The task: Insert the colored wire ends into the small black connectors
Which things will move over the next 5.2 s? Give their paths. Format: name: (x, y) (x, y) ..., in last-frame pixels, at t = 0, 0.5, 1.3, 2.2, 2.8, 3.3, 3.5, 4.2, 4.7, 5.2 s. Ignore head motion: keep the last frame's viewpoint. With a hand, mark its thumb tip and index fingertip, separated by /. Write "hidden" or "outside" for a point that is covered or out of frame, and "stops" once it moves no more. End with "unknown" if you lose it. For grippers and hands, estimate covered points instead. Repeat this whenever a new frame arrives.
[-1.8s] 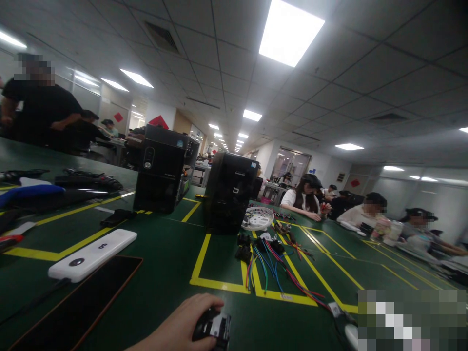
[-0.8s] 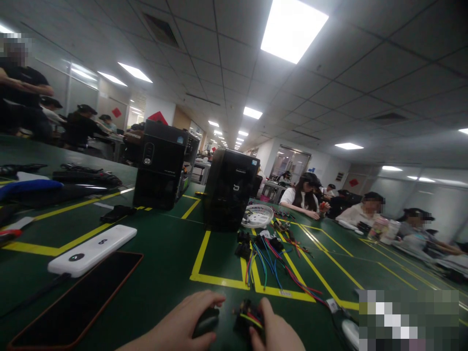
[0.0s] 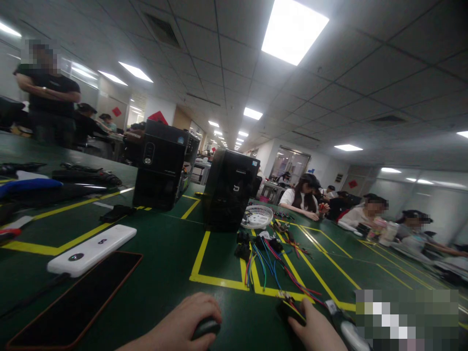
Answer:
black connector with colored wires: (290, 312) (294, 313) (290, 312) (291, 314) (293, 312) (296, 314) (296, 315) (290, 311) (287, 310) (295, 323)
right hand: (297, 317)/(296, 312) (296, 303)/(297, 310) (291, 297)/(286, 304) (291, 298)/(289, 306) (297, 294)/(293, 297) (311, 297)/(305, 300) (304, 299)/(300, 300) (294, 296)/(290, 302) (291, 302)/(283, 308) (311, 288)/(306, 280)

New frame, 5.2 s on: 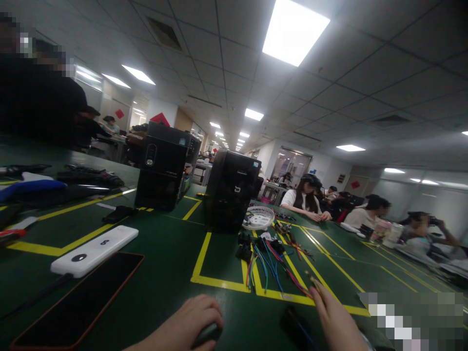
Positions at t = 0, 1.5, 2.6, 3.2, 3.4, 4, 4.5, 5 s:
black connector with colored wires: (297, 326) (296, 322) (294, 319) (294, 320) (294, 320) (293, 321) (289, 322) (288, 322)
right hand: (312, 290)/(307, 282) (307, 303)/(293, 307) (297, 300)/(295, 308) (298, 302)/(296, 308) (300, 301)/(298, 307) (299, 304)/(297, 310) (299, 307)/(290, 313) (301, 312)/(282, 307)

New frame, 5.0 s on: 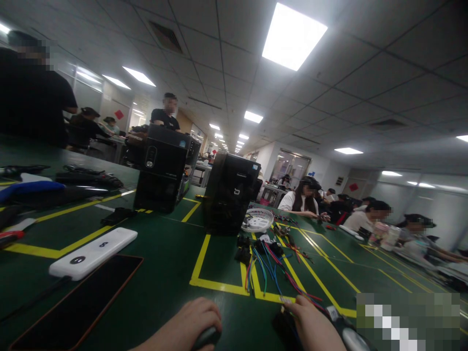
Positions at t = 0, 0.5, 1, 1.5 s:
right hand: (300, 315)/(281, 311) (298, 298)/(291, 275) (303, 315)/(288, 294) (301, 322)/(290, 325)

